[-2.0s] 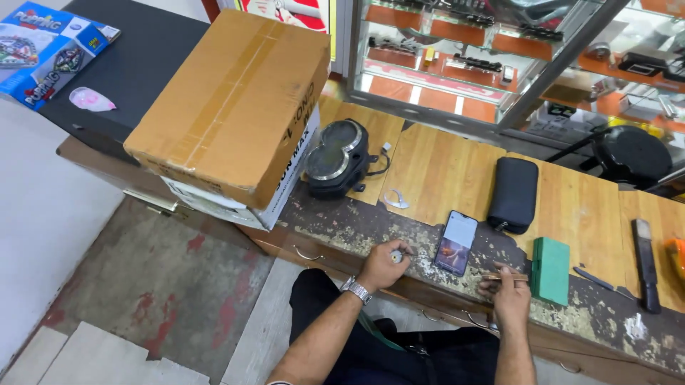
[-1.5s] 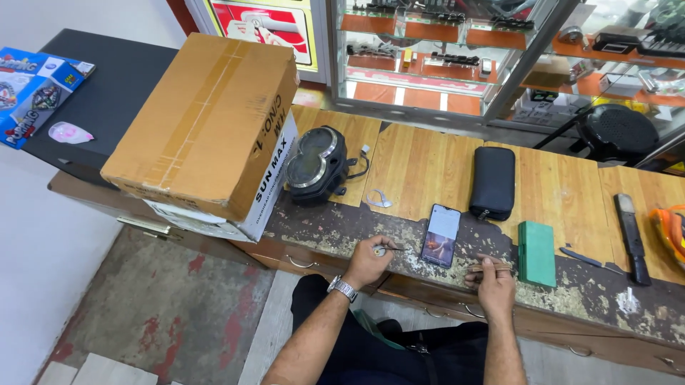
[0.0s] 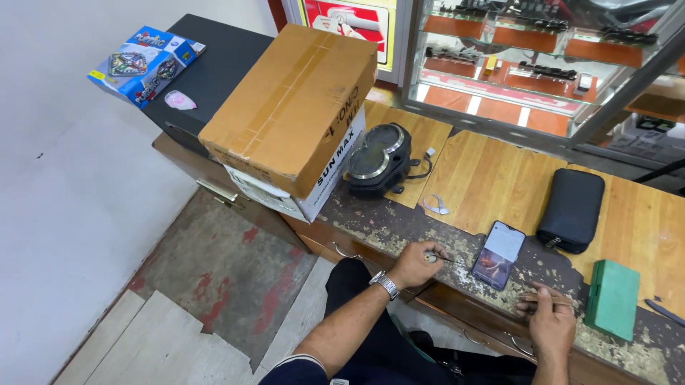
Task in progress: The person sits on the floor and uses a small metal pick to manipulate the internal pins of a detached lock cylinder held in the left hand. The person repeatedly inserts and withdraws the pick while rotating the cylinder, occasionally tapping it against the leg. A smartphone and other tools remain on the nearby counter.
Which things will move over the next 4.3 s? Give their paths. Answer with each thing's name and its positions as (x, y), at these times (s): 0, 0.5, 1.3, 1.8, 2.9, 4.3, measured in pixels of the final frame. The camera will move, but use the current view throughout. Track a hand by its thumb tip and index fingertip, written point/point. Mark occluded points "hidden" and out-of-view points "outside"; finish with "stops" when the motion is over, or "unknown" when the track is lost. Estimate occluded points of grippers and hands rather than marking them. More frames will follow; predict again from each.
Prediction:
round metal lock cylinder: (430, 257) (431, 256) (420, 264) (438, 306) (426, 292) (434, 309)
lock pick with orange-brown handle: (547, 301) (547, 300) (549, 305) (550, 306) (563, 324) (491, 334)
thin metal tension wrench: (447, 260) (447, 260) (445, 264) (473, 309) (458, 297) (455, 315)
left hand: (443, 261)/(446, 259) (442, 260)/(446, 259) (435, 268)/(442, 262) (465, 307)/(468, 310) (450, 295)/(455, 292) (457, 321)/(464, 312)
right hand: (543, 291)/(530, 287) (545, 290)/(532, 287) (545, 296)/(533, 289) (550, 296)/(537, 290) (576, 317)/(548, 307) (474, 317)/(468, 321)

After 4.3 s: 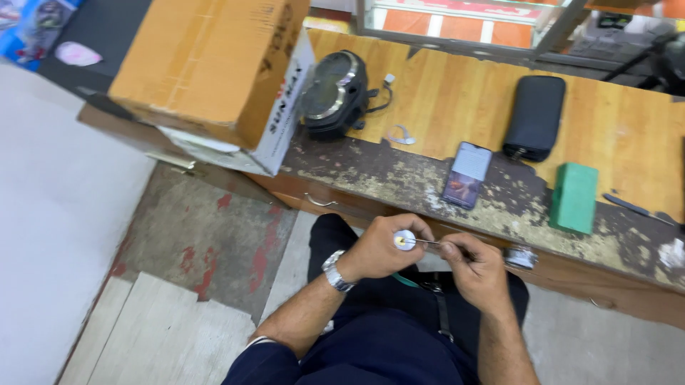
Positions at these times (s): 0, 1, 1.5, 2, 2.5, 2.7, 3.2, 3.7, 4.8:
round metal lock cylinder: (404, 240) (400, 228) (401, 237) (402, 247) (379, 236) (385, 234) (389, 237) (404, 244) (407, 252)
lock pick with orange-brown handle: (462, 252) hidden hidden hidden (439, 246) (445, 246) (445, 250) (446, 258) (451, 264)
thin metal tension wrench: (426, 242) (417, 228) (412, 231) (407, 234) (401, 238) (406, 237) (410, 239) (420, 247) (419, 260)
left hand: (427, 247)/(433, 237) (418, 233)/(424, 223) unknown

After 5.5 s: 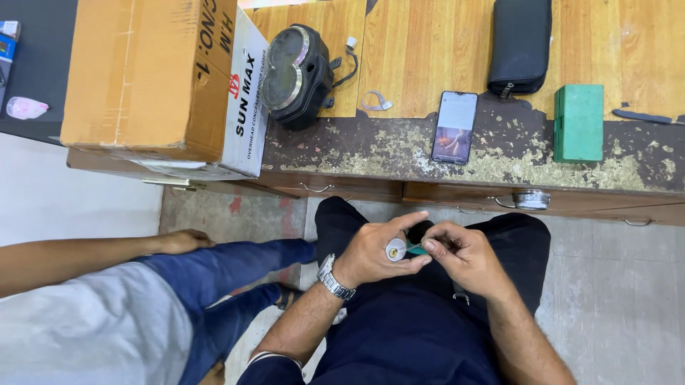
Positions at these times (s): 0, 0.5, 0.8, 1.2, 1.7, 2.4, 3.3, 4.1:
round metal lock cylinder: (396, 249) (403, 255) (407, 251) (408, 241) (408, 237) (400, 245) (396, 240) (409, 244)
left hand: (425, 259)/(425, 215) (430, 276)/(434, 209) (426, 262)/(436, 203) (434, 243)/(437, 198) (419, 236)/(434, 193) (419, 263)/(427, 226) (418, 249)/(402, 250) (419, 247)/(413, 233)
right hand: (425, 241)/(422, 240) (426, 245)/(419, 250) (427, 244)/(422, 255) (424, 239)/(427, 255) (425, 238)/(428, 255) (417, 240)/(424, 255) (416, 238)/(417, 255) (431, 237)/(422, 241)

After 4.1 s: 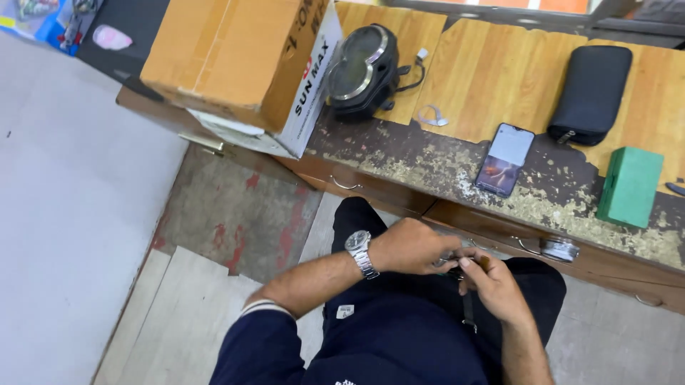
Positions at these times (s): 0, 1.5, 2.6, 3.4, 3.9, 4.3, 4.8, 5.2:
round metal lock cylinder: (442, 260) (423, 242) (443, 259) (440, 249) (440, 256) (437, 256) (433, 253) (430, 250)
lock pick with orange-brown handle: hidden (554, 219) hidden (538, 230) (538, 231) (538, 233) (539, 233) (530, 242)
thin metal tension wrench: hidden (450, 243) (474, 264) (464, 248) (468, 249) (465, 254) (463, 252) (459, 249)
left hand: (451, 265)/(448, 250) (448, 249)/(449, 242) (470, 269)/(472, 265) (467, 253)/(474, 243) (465, 251)/(472, 249) (467, 256)/(474, 254) (464, 258)/(470, 250) (460, 258)/(465, 246)
right hand: (463, 259)/(451, 260) (537, 207)/(523, 207) (519, 216)/(510, 214) (521, 218)/(513, 217) stops

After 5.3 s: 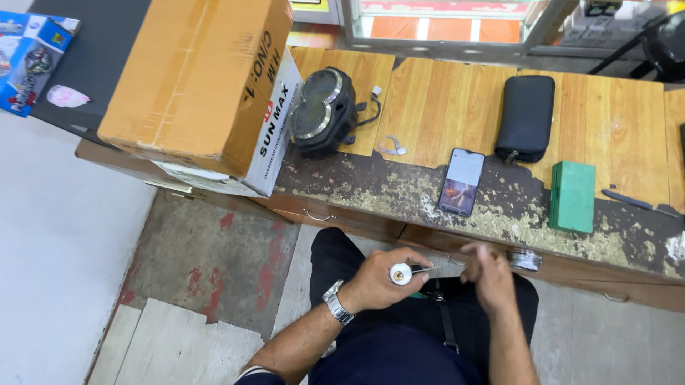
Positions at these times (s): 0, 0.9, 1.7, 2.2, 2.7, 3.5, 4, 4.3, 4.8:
round metal lock cylinder: (400, 274) (396, 277) (389, 283) (390, 280) (389, 280) (390, 287) (391, 286) (395, 286) (397, 286)
lock pick with orange-brown handle: (491, 258) (465, 292) (464, 314) (441, 314) (434, 312) (428, 314) (431, 311) (440, 306) (440, 321)
thin metal tension wrench: (425, 269) (429, 271) (421, 285) (407, 283) (405, 286) (405, 289) (406, 287) (411, 287) (412, 294)
left hand: (427, 275)/(429, 264) (418, 290)/(406, 287) (414, 287)/(394, 290) (406, 293)/(393, 293) (404, 294)/(392, 294) (400, 270)/(387, 295) (403, 271)/(390, 295) (406, 272)/(395, 294) (406, 297)/(404, 286)
right hand: (484, 248)/(463, 250) (450, 282)/(438, 279) (442, 300)/(431, 296) (421, 295)/(414, 298) (417, 295)/(410, 297) (413, 297)/(423, 311) (414, 299)/(429, 315) (422, 295)/(442, 315) (422, 308)/(446, 328)

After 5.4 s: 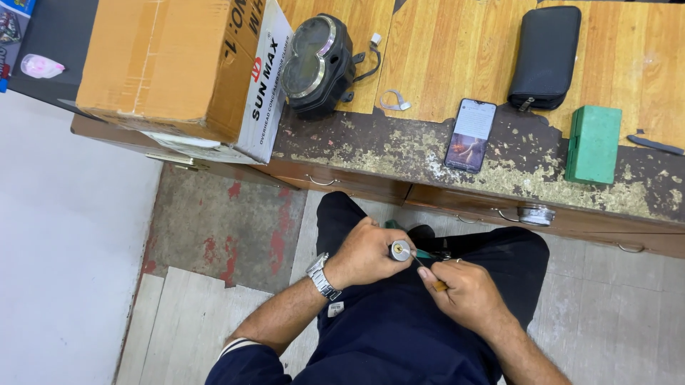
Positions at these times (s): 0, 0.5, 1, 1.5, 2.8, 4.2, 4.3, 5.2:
round metal lock cylinder: (400, 250) (399, 266) (400, 293) (398, 295) (393, 276) (392, 294) (391, 292) (390, 280)
lock pick with orange-brown handle: (438, 284) (437, 305) (443, 322) (451, 300) (436, 302) (436, 295) (436, 297) (428, 289)
thin metal tension wrench: (415, 259) (416, 278) (417, 300) (414, 297) (410, 279) (407, 285) (406, 286) (404, 277)
left hand: (415, 256)/(413, 257) (396, 282)/(406, 267) (409, 307)/(404, 297) (407, 307)/(389, 299) (409, 300)/(388, 291) (393, 301)/(382, 297) (393, 303)/(384, 300) (401, 307)/(386, 296)
right hand: (422, 272)/(446, 290) (422, 291)/(447, 304) (425, 308)/(450, 310) (425, 300)/(459, 304) (419, 284)/(423, 282) (416, 286)/(414, 282) (414, 288)/(413, 286) (411, 284)/(411, 283)

